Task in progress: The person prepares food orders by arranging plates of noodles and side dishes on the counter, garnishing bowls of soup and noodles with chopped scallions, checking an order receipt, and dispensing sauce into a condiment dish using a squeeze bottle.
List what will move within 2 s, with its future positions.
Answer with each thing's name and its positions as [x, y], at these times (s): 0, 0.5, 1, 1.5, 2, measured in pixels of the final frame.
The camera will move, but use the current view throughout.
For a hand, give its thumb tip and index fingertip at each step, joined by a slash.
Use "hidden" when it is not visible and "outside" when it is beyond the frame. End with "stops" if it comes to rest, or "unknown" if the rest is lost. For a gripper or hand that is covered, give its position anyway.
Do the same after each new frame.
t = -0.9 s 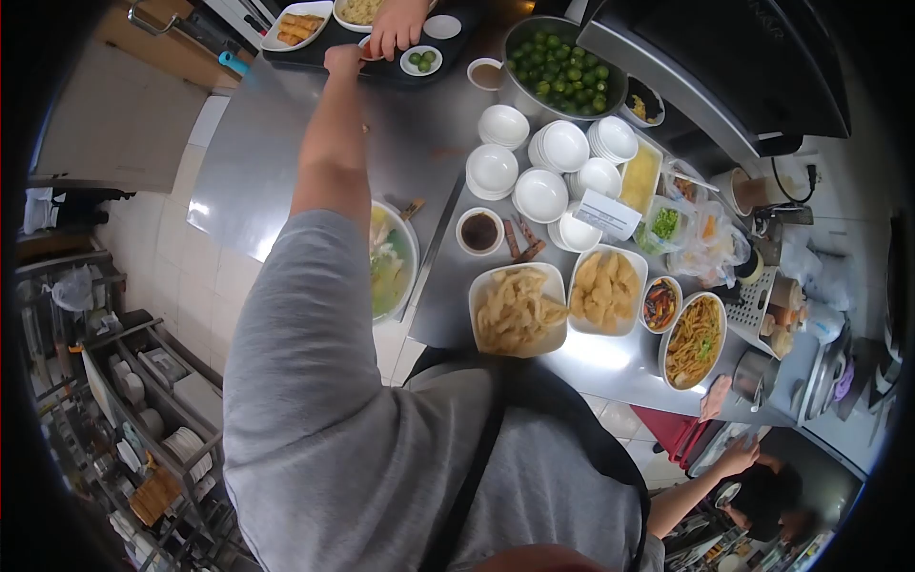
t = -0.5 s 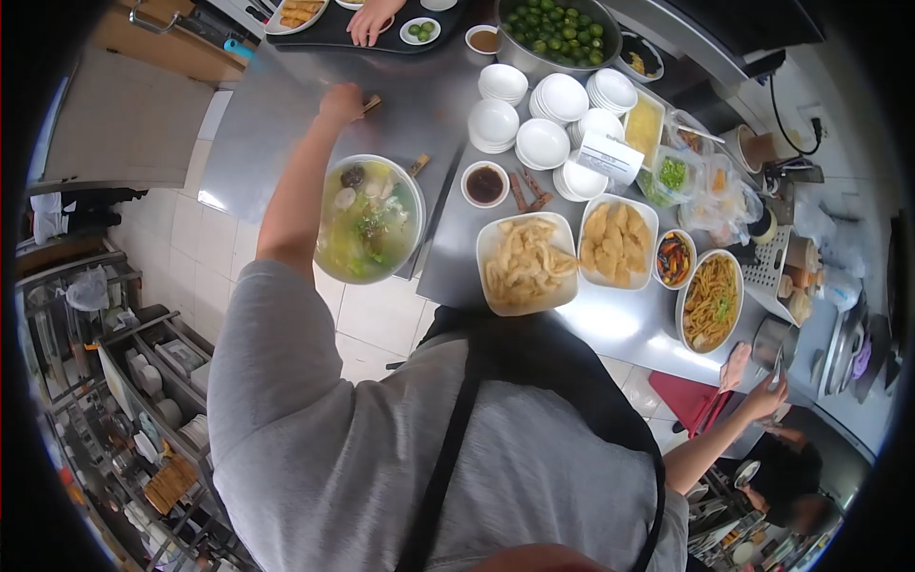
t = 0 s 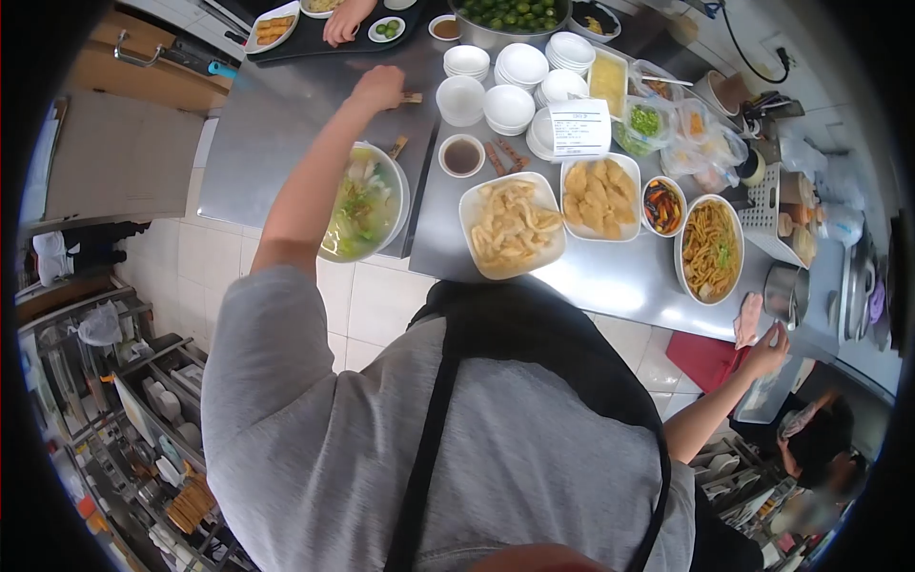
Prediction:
pink cloth: [748, 319] [748, 319] [751, 315] [713, 295] [756, 316]
left hand: [398, 95]/[397, 87] [502, 139]/[500, 130] [417, 165]/[411, 145] [364, 231]/[353, 216] [290, 242]/[280, 228]
right hand: [777, 322]/[780, 320] [760, 342]/[765, 340] [758, 327]/[762, 321] [715, 309]/[729, 293] [750, 321]/[755, 313]

